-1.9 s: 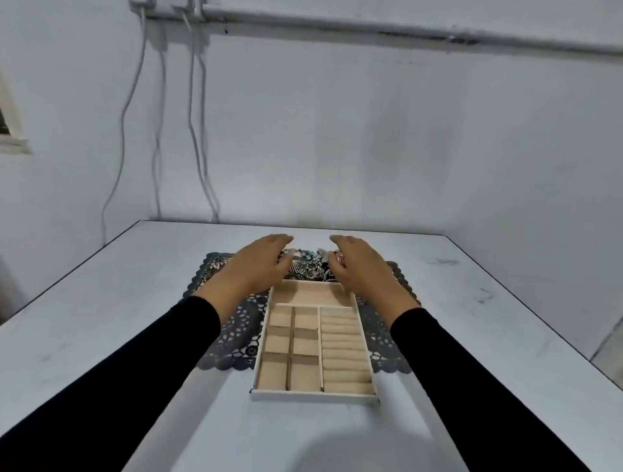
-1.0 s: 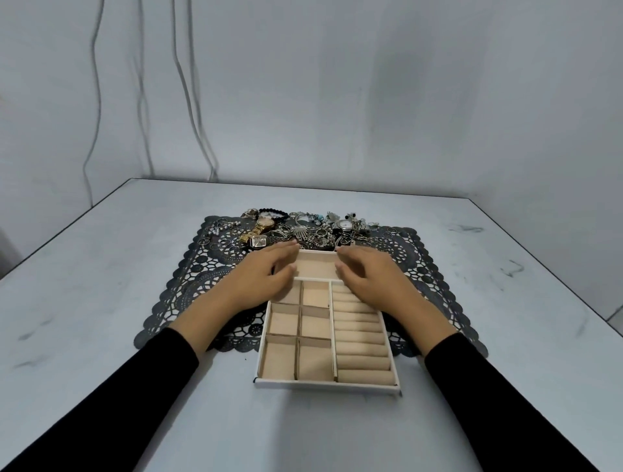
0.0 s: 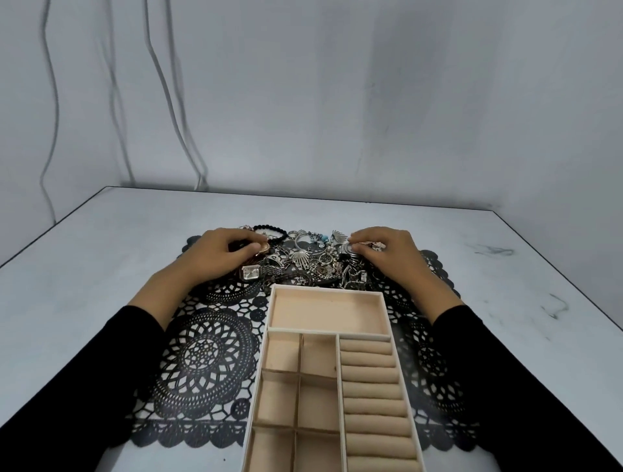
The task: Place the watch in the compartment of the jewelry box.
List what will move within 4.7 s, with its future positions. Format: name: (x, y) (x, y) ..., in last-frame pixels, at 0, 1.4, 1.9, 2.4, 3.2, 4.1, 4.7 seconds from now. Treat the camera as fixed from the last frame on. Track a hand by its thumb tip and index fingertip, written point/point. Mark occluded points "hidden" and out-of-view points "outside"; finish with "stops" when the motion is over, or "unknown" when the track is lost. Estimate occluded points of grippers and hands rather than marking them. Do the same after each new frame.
silver watch with white dial: (351, 247) (356, 233) (364, 219) (345, 228) (283, 286) (279, 305) (279, 308)
gold watch with round dial: (261, 246) (255, 240) (253, 234) (230, 233) (216, 264) (222, 267) (225, 271)
left hand: (261, 246)/(268, 240) (262, 240)/(265, 235) (257, 233)/(263, 223) (233, 229)/(240, 218) (217, 261)/(221, 247) (223, 264)/(227, 251) (225, 267)/(230, 256)
right hand: (352, 248)/(349, 242) (350, 233)/(348, 226) (356, 217)/(359, 205) (342, 222)/(342, 210) (279, 281)/(280, 265) (276, 300)/(275, 282) (282, 303)/(277, 285)

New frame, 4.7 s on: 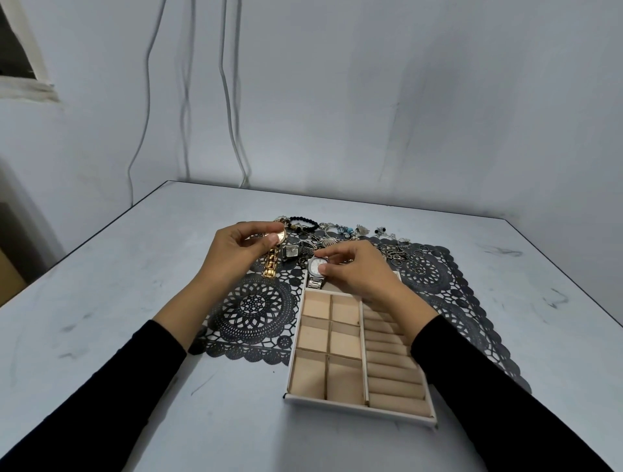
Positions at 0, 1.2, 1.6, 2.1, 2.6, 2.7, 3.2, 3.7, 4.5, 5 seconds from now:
gold watch with round dial: (277, 237) (284, 240) (301, 232) (342, 245) (351, 259) (351, 262) (349, 265) (344, 267) stops
left hand: (276, 237)/(282, 227) (283, 239)/(289, 227) (302, 230)/(306, 217) (342, 244)/(347, 232) (356, 260)/(358, 249) (355, 265)/(356, 252) (343, 260)/(353, 252) (349, 266)/(356, 257) (339, 269)/(343, 255) (340, 269)/(343, 255)
right hand: (317, 271)/(314, 257) (343, 259)/(337, 245) (426, 283)/(422, 269) (426, 304)/(422, 287) stops

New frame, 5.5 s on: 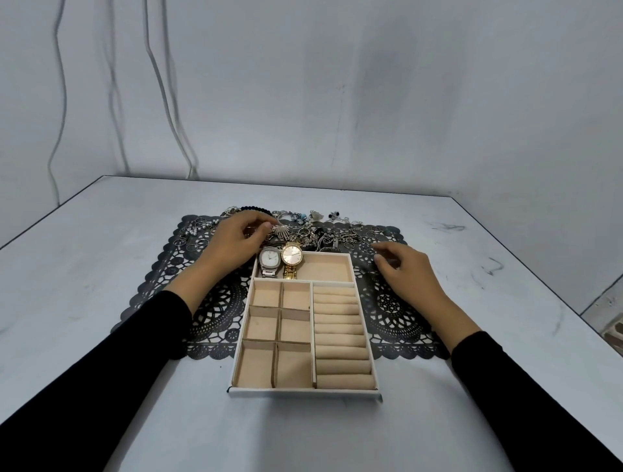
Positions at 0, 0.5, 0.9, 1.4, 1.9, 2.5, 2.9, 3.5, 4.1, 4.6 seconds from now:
slim silver link watch: hidden (325, 242) (325, 242) (331, 242) (333, 225) (330, 220) (331, 213) (323, 224) (308, 240) (308, 252)
silver watch with rectangular dial: hidden hidden hidden (240, 233) (244, 216) (252, 225) (250, 213) (237, 212) (238, 219) (240, 224)
left hand: (269, 224)/(279, 221) (251, 228)/(260, 224) (252, 229)/(257, 225) (237, 238)/(237, 227) (242, 216)/(244, 209) (253, 223)/(258, 218) (255, 217)/(256, 206) (241, 216)/(243, 202) (242, 223)/(245, 209) (243, 227)/(246, 213)
right hand: (376, 256)/(371, 246) (339, 246)/(329, 237) (333, 248)/(326, 238) (335, 250)/(333, 240) (337, 228)/(333, 220) (335, 217)/(331, 213) (336, 209)/(332, 203) (330, 224)/(324, 217) (314, 241)/(308, 235) (311, 252)/(305, 247)

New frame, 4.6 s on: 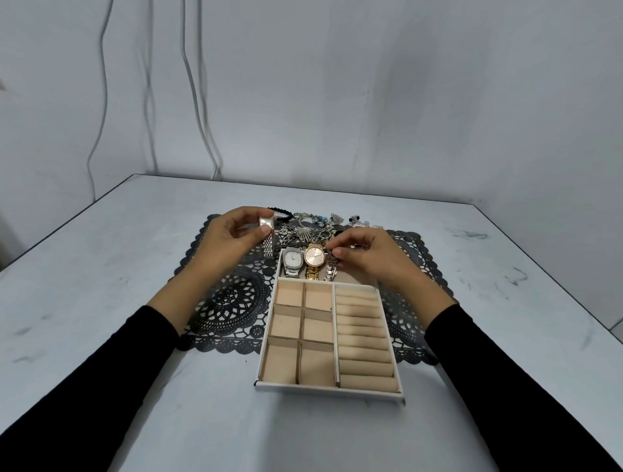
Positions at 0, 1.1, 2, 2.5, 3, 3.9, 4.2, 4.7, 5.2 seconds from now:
silver watch with rectangular dial: (267, 224) (266, 226) (267, 226) (268, 216) (318, 224) (352, 259) (350, 263) stops
left hand: (269, 228)/(272, 214) (268, 229)/(272, 214) (270, 231)/(273, 216) (272, 221)/(272, 206) (324, 231)/(325, 217) (357, 261)/(361, 255) (352, 266)/(356, 258) (351, 267)/(357, 260) (352, 262)/(355, 254)
right hand: (334, 255)/(328, 248) (329, 258)/(327, 245) (328, 260)/(326, 244) (373, 250)/(369, 241) (404, 284)/(402, 269) (403, 287)/(399, 275) stops

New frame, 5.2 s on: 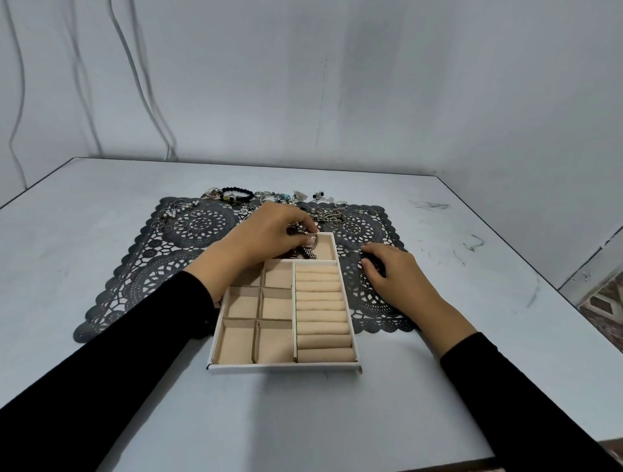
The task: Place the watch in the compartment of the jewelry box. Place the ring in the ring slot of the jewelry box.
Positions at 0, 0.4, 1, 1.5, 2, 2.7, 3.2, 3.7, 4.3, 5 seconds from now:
thin gold ring: hidden hidden hidden hidden hidden (361, 209) (362, 209) (369, 209) (357, 217) (333, 246)
thin metal ring: hidden hidden hidden hidden hidden (350, 219) (349, 218) (354, 210) (331, 211) (292, 236)
left hand: (312, 238)/(315, 230) (311, 242)/(313, 228) (310, 217)/(314, 215) (343, 208)/(345, 206) (353, 220)/(353, 215) (349, 218)/(351, 213) (348, 219)/(348, 213) (353, 210)/(355, 208) (328, 209)/(326, 203) (285, 238)/(286, 227)
right hand: (364, 260)/(360, 248) (364, 259)/(360, 248) (370, 246)/(369, 234) (368, 214)/(366, 206) (363, 209)/(359, 207) (364, 210)/(362, 207) (365, 212)/(367, 207) (371, 211)/(372, 209) (359, 219)/(360, 212) (340, 248)/(339, 238)

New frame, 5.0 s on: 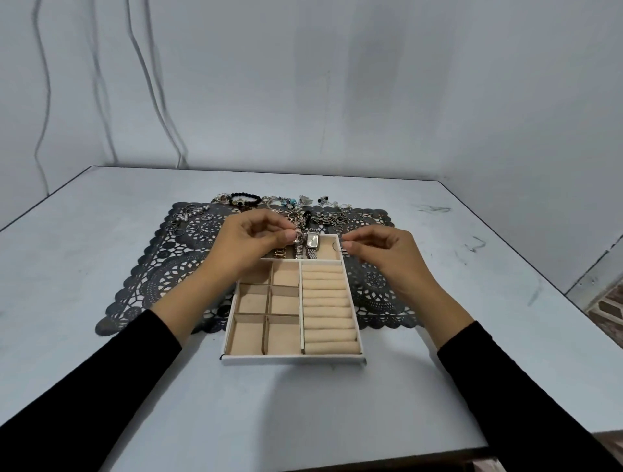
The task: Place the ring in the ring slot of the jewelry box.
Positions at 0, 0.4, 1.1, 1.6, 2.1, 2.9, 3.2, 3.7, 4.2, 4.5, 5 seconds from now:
thin gold ring: (338, 245) (332, 268) stops
thin metal ring: (299, 236) (301, 238) (302, 238) (301, 239) (301, 239) (301, 245) (307, 256) (317, 274) stops
left hand: (293, 238)/(293, 228) (295, 238)/(294, 229) (294, 239)/(294, 231) (294, 240)/(294, 231) (294, 240)/(293, 231) (297, 246)/(298, 237) (305, 256)/(305, 247) (320, 269)/(320, 264) (318, 267)/(319, 263) (313, 270)/(318, 268) (313, 263)/(318, 260)
right hand: (344, 247)/(344, 239) (337, 265)/(333, 260) (336, 266)/(329, 265) (338, 266)/(332, 268) (336, 268)/(328, 269) (361, 245)/(361, 231) (364, 261)/(368, 244) (365, 262)/(368, 250) stops

